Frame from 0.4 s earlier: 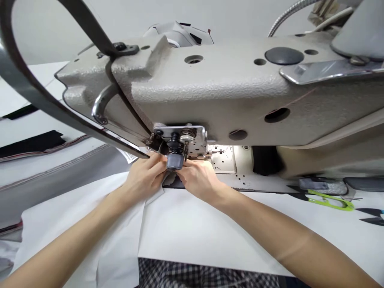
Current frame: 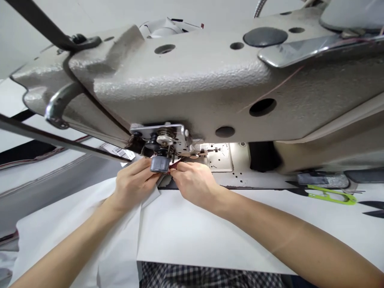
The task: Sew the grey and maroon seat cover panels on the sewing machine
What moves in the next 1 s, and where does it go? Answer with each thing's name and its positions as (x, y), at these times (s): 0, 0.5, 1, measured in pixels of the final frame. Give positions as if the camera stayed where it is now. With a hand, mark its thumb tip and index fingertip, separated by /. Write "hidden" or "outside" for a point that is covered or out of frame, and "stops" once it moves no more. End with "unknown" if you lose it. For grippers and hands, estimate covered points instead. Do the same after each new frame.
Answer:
right hand: (178, 176)/(174, 180) (171, 171)/(167, 172) (172, 175)/(172, 175)

